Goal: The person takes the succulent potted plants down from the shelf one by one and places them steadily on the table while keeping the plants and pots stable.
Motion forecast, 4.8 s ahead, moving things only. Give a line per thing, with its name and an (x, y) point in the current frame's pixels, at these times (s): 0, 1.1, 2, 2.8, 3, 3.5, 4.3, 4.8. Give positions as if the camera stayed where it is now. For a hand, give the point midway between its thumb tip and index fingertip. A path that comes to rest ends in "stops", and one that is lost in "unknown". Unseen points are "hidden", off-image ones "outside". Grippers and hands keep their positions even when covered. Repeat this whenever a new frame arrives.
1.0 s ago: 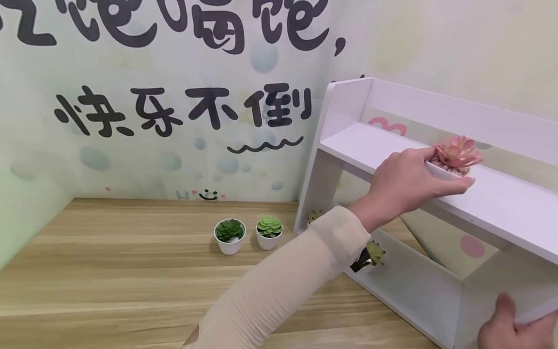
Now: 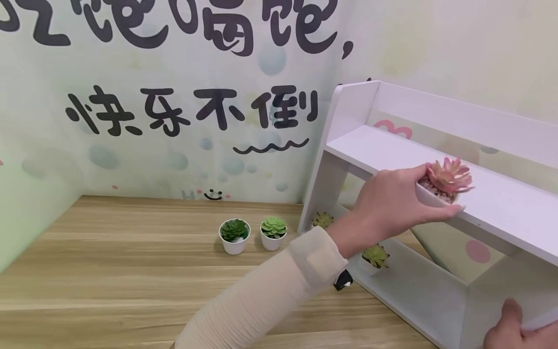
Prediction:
pink succulent in square white pot: (444, 184) (375, 211) (329, 223) (305, 224) (295, 218) (263, 206) (208, 206) (201, 210)
left hand: (443, 199) (385, 215) (337, 225) (315, 225) (304, 218) (272, 209) (216, 206) (207, 210)

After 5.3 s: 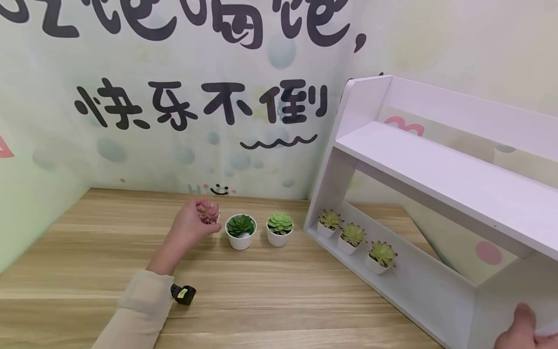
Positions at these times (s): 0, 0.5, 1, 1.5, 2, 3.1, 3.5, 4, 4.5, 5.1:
pink succulent in square white pot: (208, 213) (211, 220) (211, 221) (211, 222) (211, 223) (214, 227) stops
left hand: (212, 214) (215, 221) (215, 223) (214, 227) (214, 223) (220, 198) (219, 220) (261, 242) (310, 250) (323, 234)

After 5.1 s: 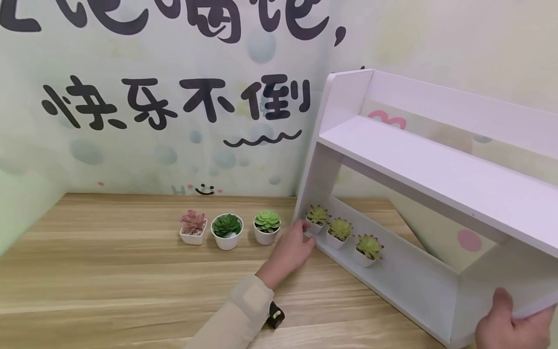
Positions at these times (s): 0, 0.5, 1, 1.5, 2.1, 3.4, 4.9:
yellow-green succulent in square white pot: (316, 218) (316, 218) (316, 218) (316, 218) (315, 218) (318, 219) (289, 241)
left hand: (311, 231) (311, 222) (314, 219) (315, 218) (315, 219) (321, 218) (294, 240)

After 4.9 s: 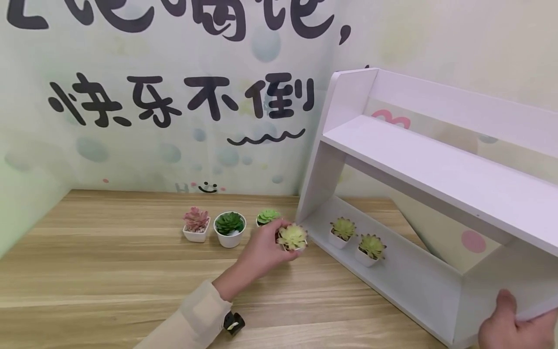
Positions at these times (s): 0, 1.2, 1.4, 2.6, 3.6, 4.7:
yellow-green succulent in square white pot: (292, 239) (283, 250) (282, 250) stops
left hand: (296, 239) (286, 251) (285, 251) (280, 252) (282, 249) (297, 236)

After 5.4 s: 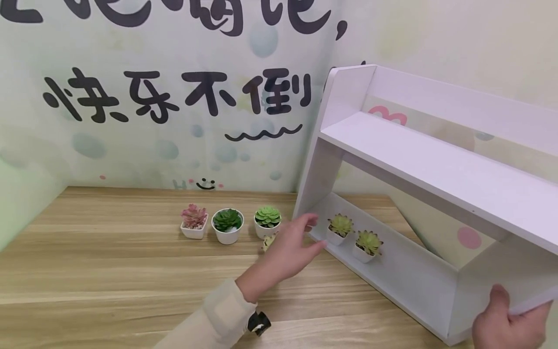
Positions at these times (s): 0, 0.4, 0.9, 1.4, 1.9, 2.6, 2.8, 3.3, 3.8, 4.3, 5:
left hand: (321, 229) (329, 226) (332, 224) (333, 223) (336, 224) (338, 225) (338, 225) (340, 223) (340, 223) (342, 219) (346, 219)

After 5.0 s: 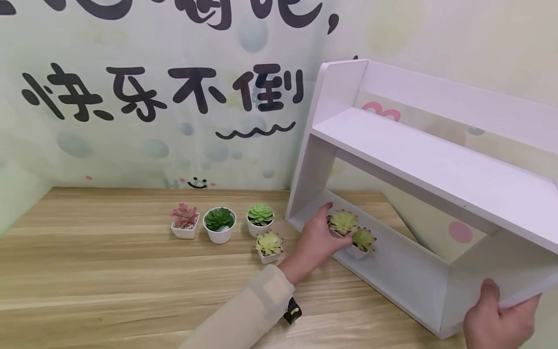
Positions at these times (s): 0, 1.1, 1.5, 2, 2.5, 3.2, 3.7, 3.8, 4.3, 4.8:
yellow-green succulent in square white pot: (342, 224) (328, 235) (321, 237) (300, 241) (278, 234) (246, 237) (242, 241) (241, 242) (241, 248) (239, 249)
left hand: (340, 219) (330, 237) (323, 240) (302, 242) (280, 236) (249, 237) (243, 241) (243, 242) (243, 249) (241, 250)

